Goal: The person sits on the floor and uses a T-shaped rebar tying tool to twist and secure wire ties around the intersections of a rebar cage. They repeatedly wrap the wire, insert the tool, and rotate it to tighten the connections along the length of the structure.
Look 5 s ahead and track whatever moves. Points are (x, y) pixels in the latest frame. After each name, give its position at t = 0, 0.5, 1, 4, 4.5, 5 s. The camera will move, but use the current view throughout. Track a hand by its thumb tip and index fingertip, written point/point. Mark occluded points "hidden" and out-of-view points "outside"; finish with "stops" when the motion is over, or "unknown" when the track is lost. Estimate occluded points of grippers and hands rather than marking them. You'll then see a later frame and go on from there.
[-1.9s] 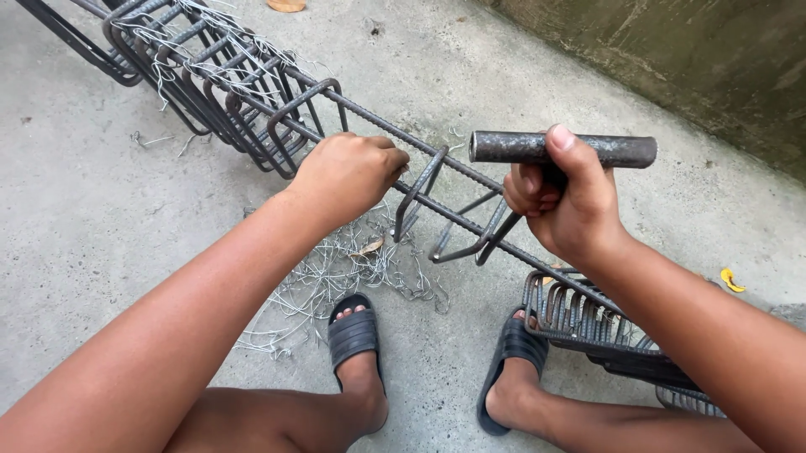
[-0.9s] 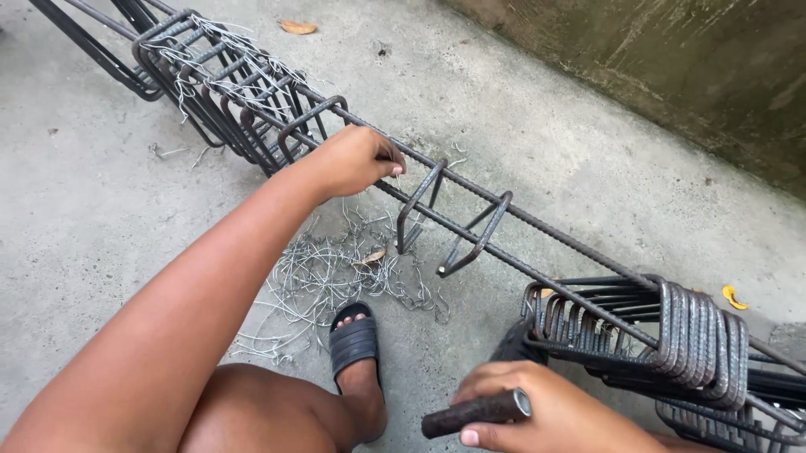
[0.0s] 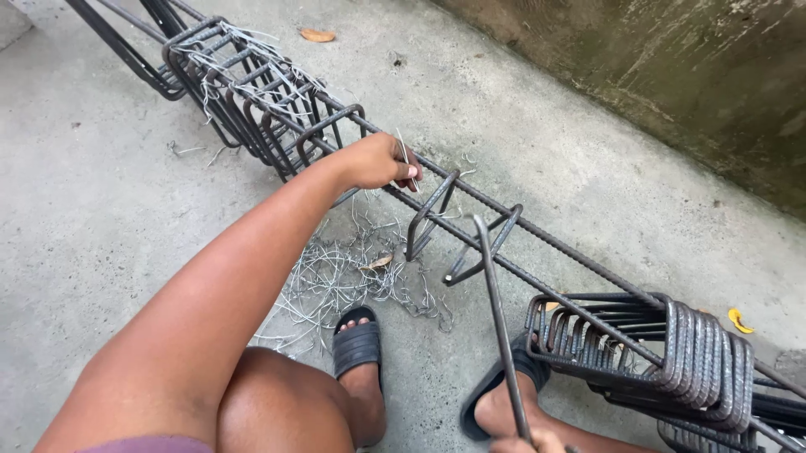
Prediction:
T-shaped metal rebar tying tool: (501, 367) (509, 348) (488, 350) (525, 350) (526, 345) (528, 340)
silver tie wire: (409, 170) (415, 188) (429, 205) (444, 206) (449, 213) (445, 207)
left hand: (412, 174)/(417, 181) (410, 175)/(417, 183) (416, 175)/(419, 182) (419, 177)/(412, 175) (435, 184)/(417, 187) (424, 193)/(416, 200)

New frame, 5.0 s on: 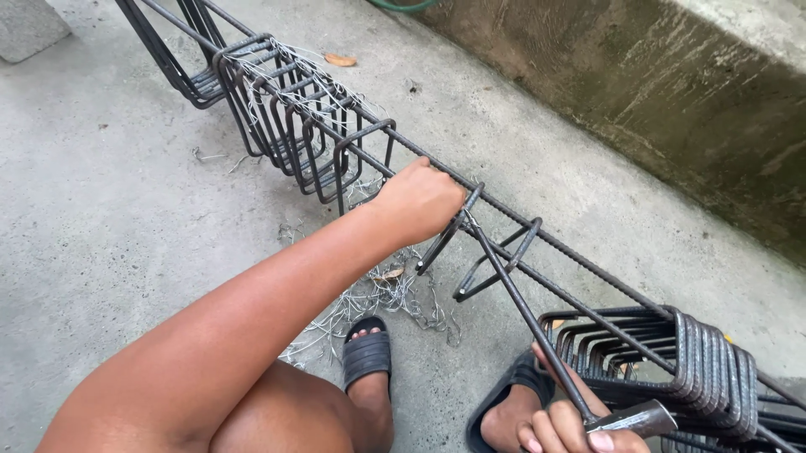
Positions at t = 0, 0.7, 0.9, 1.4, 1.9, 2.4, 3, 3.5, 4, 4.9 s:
T-shaped metal rebar tying tool: (547, 346) (528, 321) (524, 327) (557, 292) (533, 304) (561, 268) (588, 152) (599, 178) (610, 253) (593, 273)
silver tie wire: (467, 218) (462, 201) (463, 206) (456, 213) (464, 201) (469, 207) (467, 199) (463, 202) (461, 211) (447, 219)
left hand: (444, 205)/(436, 211) (453, 210)/(452, 187) (451, 202)/(448, 194) (445, 200)/(447, 198) (451, 196)/(444, 192) (456, 197)/(447, 195) (454, 198)/(446, 201) (458, 199)/(450, 195) (446, 223)/(425, 218) (452, 231)/(432, 240)
right hand: (603, 434)/(538, 351) (560, 392)/(518, 324) (541, 395)/(516, 330) (582, 353)/(554, 308) (557, 361)/(536, 342) (583, 316)/(555, 277) (641, 117)/(648, 103) (654, 151)/(651, 140) (665, 261)/(667, 265) (631, 304)/(645, 314)

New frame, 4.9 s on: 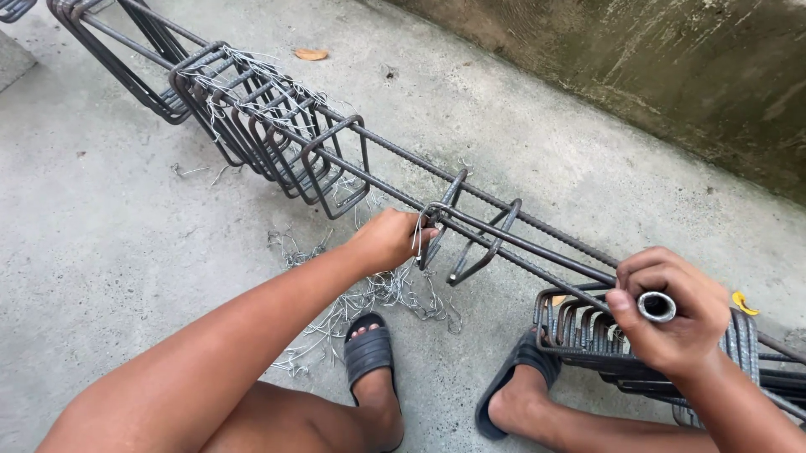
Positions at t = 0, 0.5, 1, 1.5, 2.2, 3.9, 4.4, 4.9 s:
T-shaped metal rebar tying tool: (573, 266) (568, 267) (568, 265) (582, 210) (566, 159) hidden hidden hidden
silver tie wire: (422, 224) (421, 219) (429, 217) (436, 213) (437, 210) (444, 235) (451, 239) (459, 237)
left hand: (433, 233)/(415, 243) (427, 232)/(411, 237) (422, 221)/(421, 207) (420, 215)/(408, 219) (418, 213)/(409, 219) (427, 210)/(423, 220) stops
right hand: (614, 295)/(629, 305) (608, 294)/(623, 302) (607, 288)/(624, 299) (628, 194)/(638, 203) (618, 111)/(625, 127) unknown

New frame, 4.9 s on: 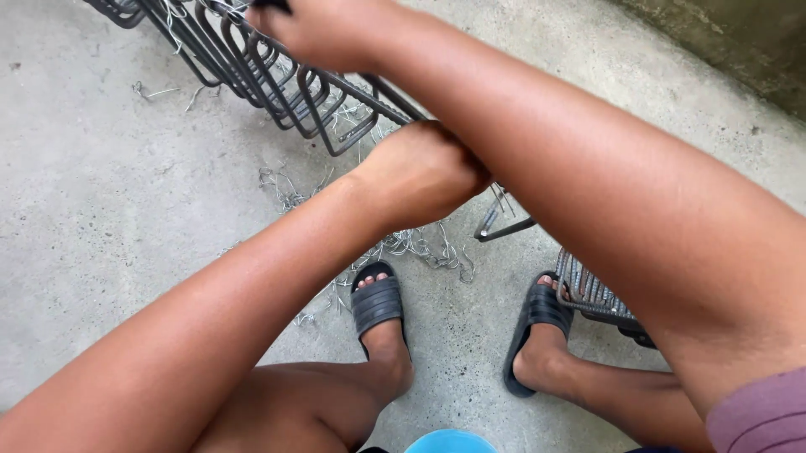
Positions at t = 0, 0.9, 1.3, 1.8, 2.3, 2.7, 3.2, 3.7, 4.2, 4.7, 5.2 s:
T-shaped metal rebar tying tool: hidden (374, 207) (412, 253) (441, 275) (475, 272) (512, 257) (476, 263) (476, 328) (590, 355) (718, 425) (561, 373)
silver tie wire: (501, 199) (479, 174) (489, 178) (487, 171) (484, 171) (477, 170) (466, 171) (505, 195) (480, 190) stops
left hand: (463, 166)/(460, 182) (462, 361)/(454, 362) (411, 219)/(400, 226) (462, 198)/(428, 193) (450, 186)/(433, 192) (449, 184)/(426, 191) (439, 183)/(410, 188) (442, 184)/(411, 186) (461, 183)/(452, 172) (469, 179)/(451, 167) (466, 178)/(448, 147)

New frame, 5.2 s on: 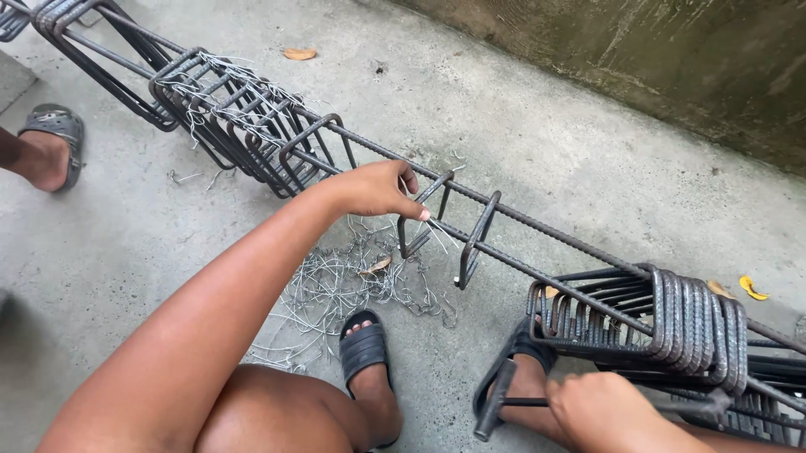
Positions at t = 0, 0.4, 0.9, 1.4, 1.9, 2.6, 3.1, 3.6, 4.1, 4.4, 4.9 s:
T-shaped metal rebar tying tool: (542, 403) (526, 393) (563, 322) (530, 316) (508, 322) (529, 288) (544, 284) (510, 293) (496, 290) (498, 284) (514, 284)
left hand: (420, 218)/(407, 196) (420, 224)/(414, 212) (421, 226)/(420, 221) (427, 224)/(414, 226) (430, 223)/(420, 220) (433, 223)/(414, 232) (438, 219)/(416, 232) stops
right hand: (558, 404)/(568, 398) (578, 410)/(588, 402) (595, 373)/(582, 368) (542, 364)/(528, 362) (524, 362)/(515, 357) (537, 345)/(526, 347) (546, 339)/(533, 340) (519, 342)/(510, 344) (513, 345)/(506, 344) (511, 340)/(504, 334) (516, 337)/(508, 345)

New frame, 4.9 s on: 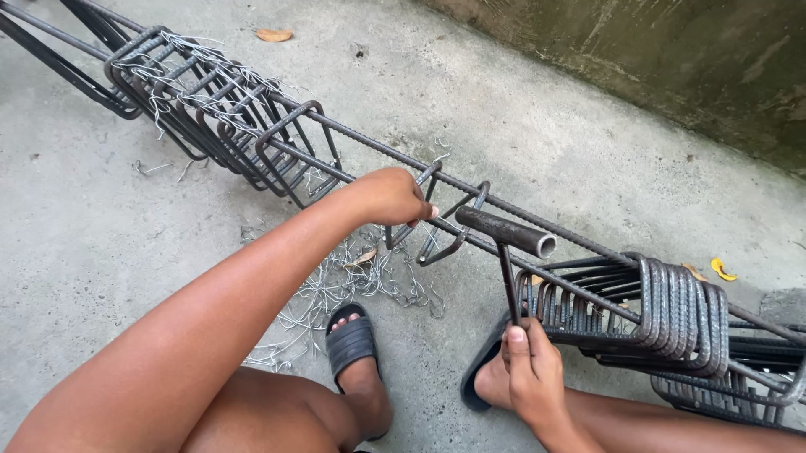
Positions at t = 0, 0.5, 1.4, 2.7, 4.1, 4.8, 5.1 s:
T-shaped metal rebar tying tool: (509, 279) (519, 278) (534, 284) (525, 279) (550, 279) (571, 288) (569, 287)
silver tie wire: (437, 224) (424, 222) hidden (450, 196) (440, 162) hidden hidden
square rebar stirrup: (413, 205) (413, 205) (413, 205) (406, 224) (413, 211) (418, 204) (420, 205)
left hand: (435, 213)/(411, 226) (416, 220)/(421, 212) (412, 219)/(418, 220) (441, 195)/(424, 185) (433, 169)/(413, 164) (421, 161)/(406, 164) (407, 155)/(393, 159)
right hand: (512, 333)/(503, 340) (524, 332)/(513, 339) (540, 340)/(528, 348) (534, 328)/(518, 339) (558, 336)/(538, 345) (576, 350)/(557, 355) (575, 349)/(556, 355)

